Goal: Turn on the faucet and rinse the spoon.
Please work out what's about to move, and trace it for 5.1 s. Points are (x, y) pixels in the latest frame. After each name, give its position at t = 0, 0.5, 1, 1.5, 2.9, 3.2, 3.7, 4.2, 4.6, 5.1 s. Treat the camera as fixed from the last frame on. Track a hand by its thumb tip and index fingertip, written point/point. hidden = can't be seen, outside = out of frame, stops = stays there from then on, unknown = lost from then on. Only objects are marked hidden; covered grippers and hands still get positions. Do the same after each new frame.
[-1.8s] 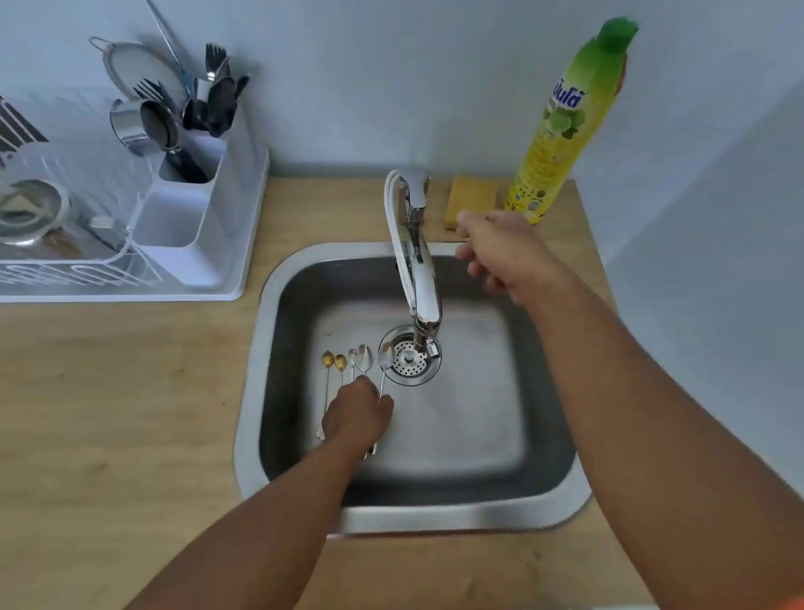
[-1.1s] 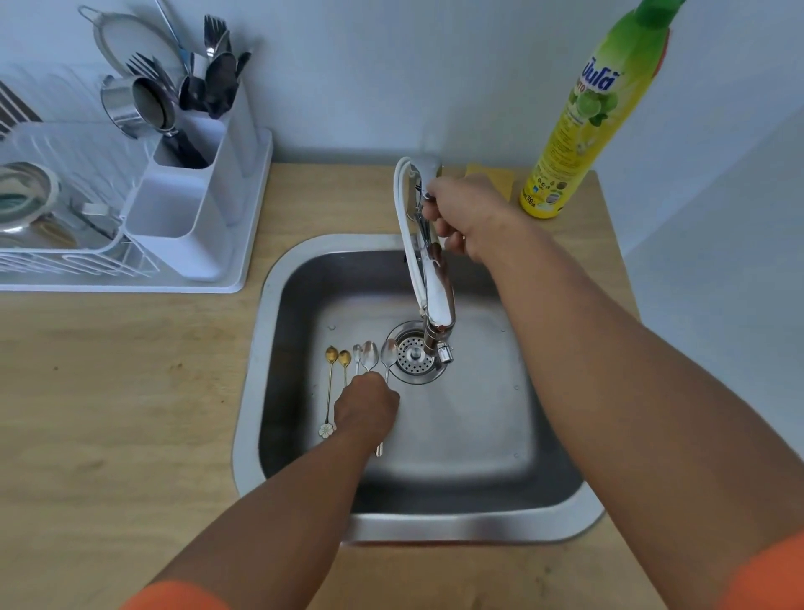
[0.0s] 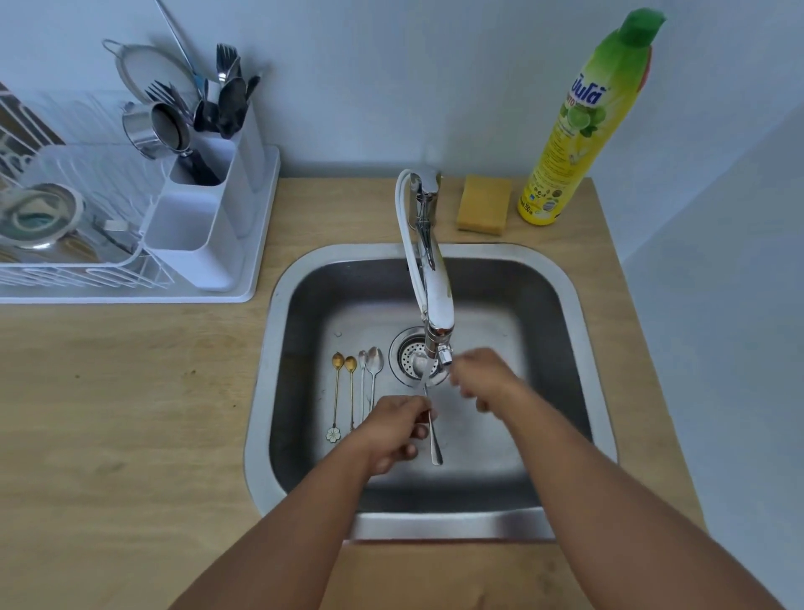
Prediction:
long silver spoon: (430, 410) (445, 433) (451, 435) (455, 440) (455, 429) (456, 432) (452, 422) stops
left hand: (425, 402)/(434, 412) (420, 386)/(425, 394) (408, 373)/(429, 381) (419, 366)/(438, 386) (424, 364)/(449, 364) (423, 374)/(443, 374) (407, 360)/(429, 366) (427, 368)/(438, 381) (406, 360)/(431, 378) (418, 370)/(428, 371)
right hand: (451, 362)/(452, 379) (430, 401)/(428, 415) (432, 392)/(420, 411) (440, 401)/(432, 421) (443, 399)/(430, 406) (440, 400)/(429, 409) (440, 402)/(430, 412) (440, 404)/(430, 411) (434, 406)/(428, 411) (434, 397)/(423, 412)

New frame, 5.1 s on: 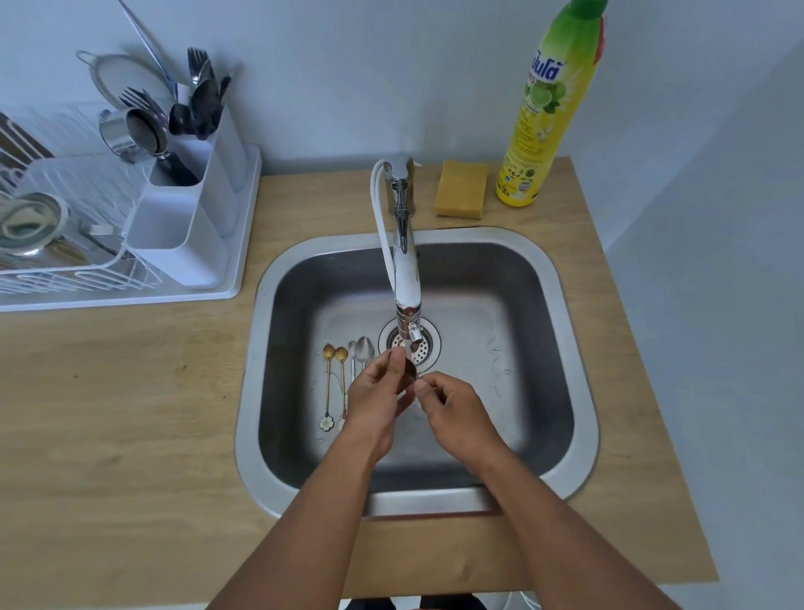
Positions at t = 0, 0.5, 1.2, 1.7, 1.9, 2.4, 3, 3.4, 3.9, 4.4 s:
long silver spoon: (438, 404) (442, 403) (426, 412) (407, 399) (414, 376) (412, 386) (405, 385) (398, 401) (404, 395) (429, 411)
left hand: (401, 354)/(411, 355) (402, 341)/(411, 347) (403, 342)/(411, 348) (420, 350)/(425, 359) (412, 351)/(418, 362) (414, 391)/(416, 399) (403, 398)/(411, 410) (400, 378)/(412, 388) (413, 375)/(417, 394) (403, 386)/(410, 395)
right hand: (418, 380)/(407, 395) (425, 377)/(416, 392) (417, 387)/(404, 398) (407, 381)/(406, 393) (411, 358)/(411, 372) (418, 354)/(414, 360) (407, 347)/(411, 358) (410, 368)/(403, 375) (426, 372)/(422, 380) (410, 375)/(413, 383)

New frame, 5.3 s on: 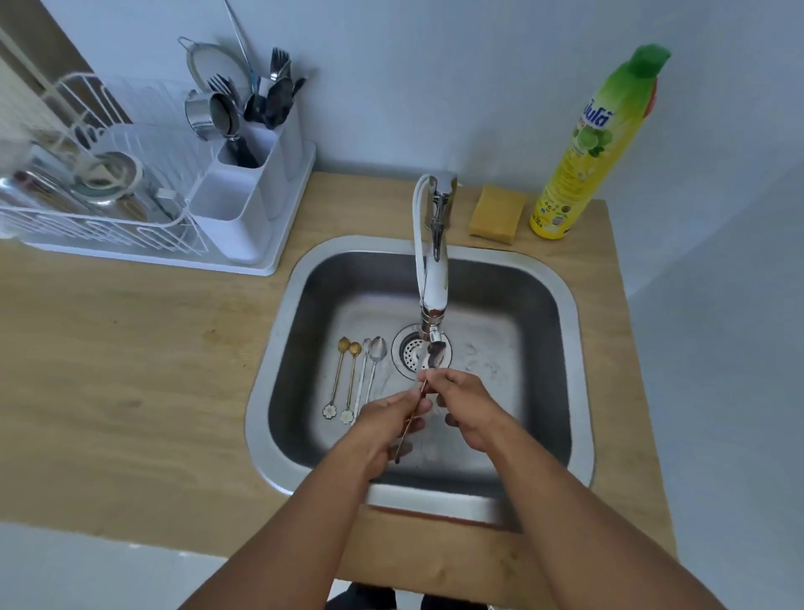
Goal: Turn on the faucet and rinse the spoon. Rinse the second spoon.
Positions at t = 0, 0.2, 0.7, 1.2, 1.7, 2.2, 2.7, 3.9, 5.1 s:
long silver spoon: (416, 405) (423, 405) (428, 391) (420, 392) (440, 379) (460, 394) (462, 400) stops
long silver spoon: (371, 389) (371, 389) (371, 389) (371, 389) (371, 389) (371, 389) (374, 392) (432, 435) (444, 423)
left hand: (420, 386)/(429, 398) (421, 393)/(424, 398) (422, 396)/(426, 407) (416, 392)/(420, 402) (430, 400)/(427, 403) (368, 391)/(367, 399) (371, 398)/(362, 408) (425, 367)/(420, 371) (425, 365)/(417, 368)
right hand: (428, 372)/(416, 378) (425, 374)/(415, 379) (424, 361)/(418, 362) (426, 361)/(419, 365) (440, 365)/(428, 368) (456, 383)/(459, 392) (457, 385)/(469, 394) (426, 406)/(431, 417) (432, 397)/(439, 409)

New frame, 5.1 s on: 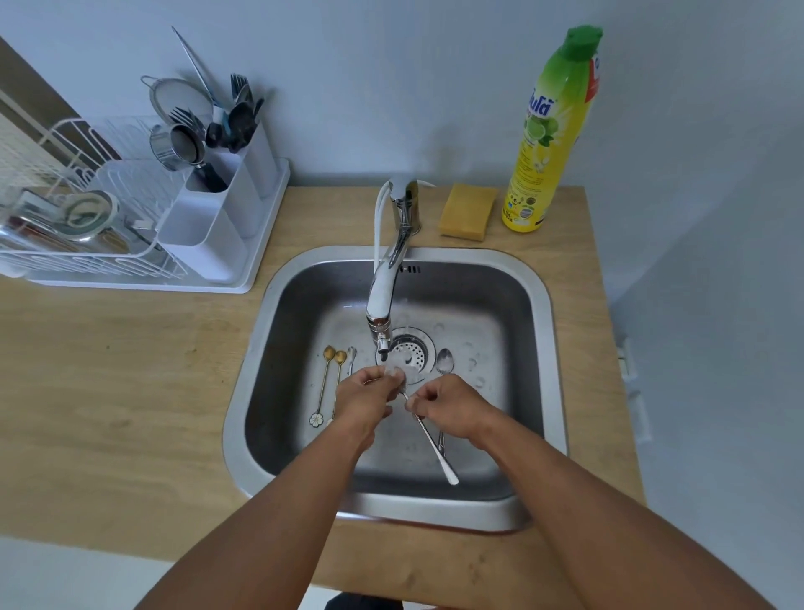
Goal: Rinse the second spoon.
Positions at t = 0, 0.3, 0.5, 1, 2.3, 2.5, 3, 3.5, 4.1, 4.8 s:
long silver spoon: (423, 426) (422, 428) (420, 433) (415, 426) (427, 420) (425, 418) (419, 420) (418, 415) (401, 397) (385, 392)
left hand: (400, 370)/(393, 374) (380, 360)/(389, 374) (386, 371)/(388, 377) (382, 369)/(391, 381) (396, 356)/(403, 367) (390, 357)/(404, 366) (397, 351)/(394, 372) (395, 365)/(415, 373) (401, 362)/(409, 372) (387, 370)/(398, 388)
right hand: (408, 402)/(416, 413) (407, 406)/(409, 415) (406, 407)/(410, 418) (404, 400)/(409, 412) (409, 394)/(413, 409) (414, 392)/(413, 409) (406, 396)/(405, 409) (410, 388)/(407, 406) (404, 370)/(402, 386) (395, 367)/(385, 376)

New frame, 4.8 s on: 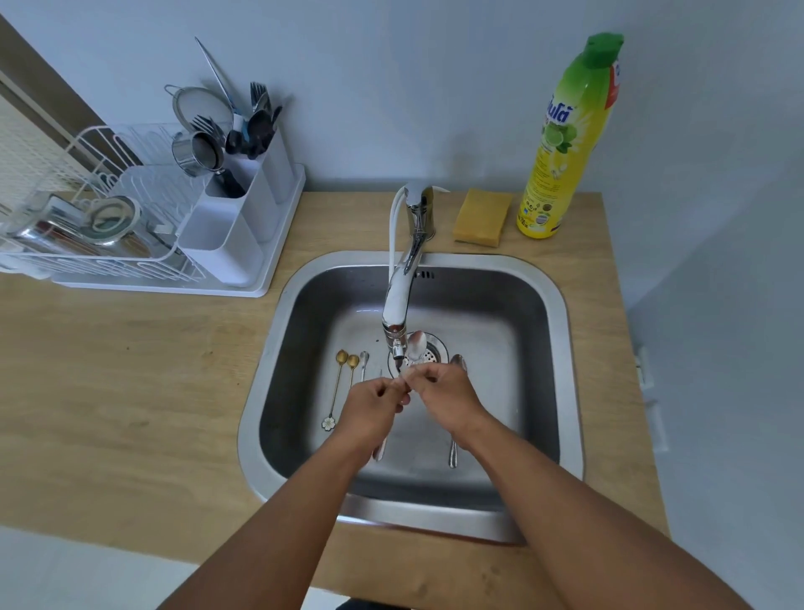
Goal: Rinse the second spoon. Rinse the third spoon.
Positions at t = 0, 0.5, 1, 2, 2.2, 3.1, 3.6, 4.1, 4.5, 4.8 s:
long silver spoon: (398, 397) (408, 381) (398, 393) (468, 409) (473, 414) (469, 412) stops
slim silver spoon with small bowl: (361, 405) (361, 405) (361, 405) (361, 405) (361, 405) (362, 405) (374, 406) (413, 415) (416, 410) (418, 418)
left hand: (400, 376)/(411, 394) (394, 389)/(403, 392) (403, 380)/(418, 393) (361, 395)/(366, 403) (355, 401)/(356, 412) (361, 404)/(356, 414) (375, 403)/(370, 416) (413, 406)/(415, 422) (410, 366)/(411, 360) (414, 366)/(410, 356)
right hand: (408, 373)/(398, 382) (426, 355)/(421, 361) (405, 367)/(398, 376) (473, 387)/(482, 402) (475, 391)/(481, 399) (469, 393)/(481, 402) (453, 378)/(460, 385) (410, 395)/(413, 397) (414, 397)/(415, 404) (415, 406)/(415, 413)

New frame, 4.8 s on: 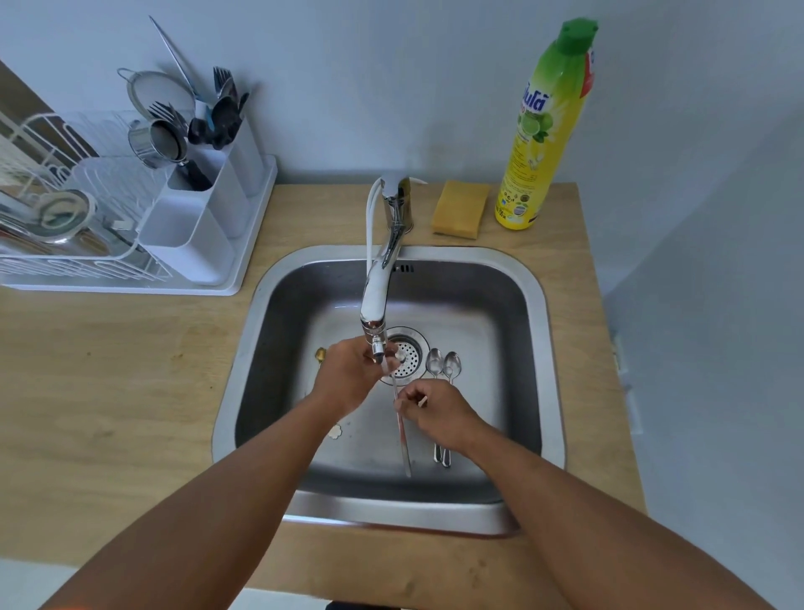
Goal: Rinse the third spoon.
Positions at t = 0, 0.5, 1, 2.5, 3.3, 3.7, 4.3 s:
slim silver spoon with small bowl: (401, 415) (395, 411) (392, 409) (396, 412) (392, 405) (380, 392) (379, 408)
left hand: (395, 361)/(391, 352) (401, 365)/(401, 361) (395, 371)/(396, 365) (393, 350)/(395, 363) (400, 375)/(406, 370) (388, 374)/(388, 375) (388, 367)/(396, 378)
right hand: (397, 402)/(398, 410) (395, 400)/(399, 411) (390, 401)/(390, 407) (396, 404)/(394, 412) (395, 393)/(395, 410) (390, 368)/(389, 373) (390, 357)/(385, 370)

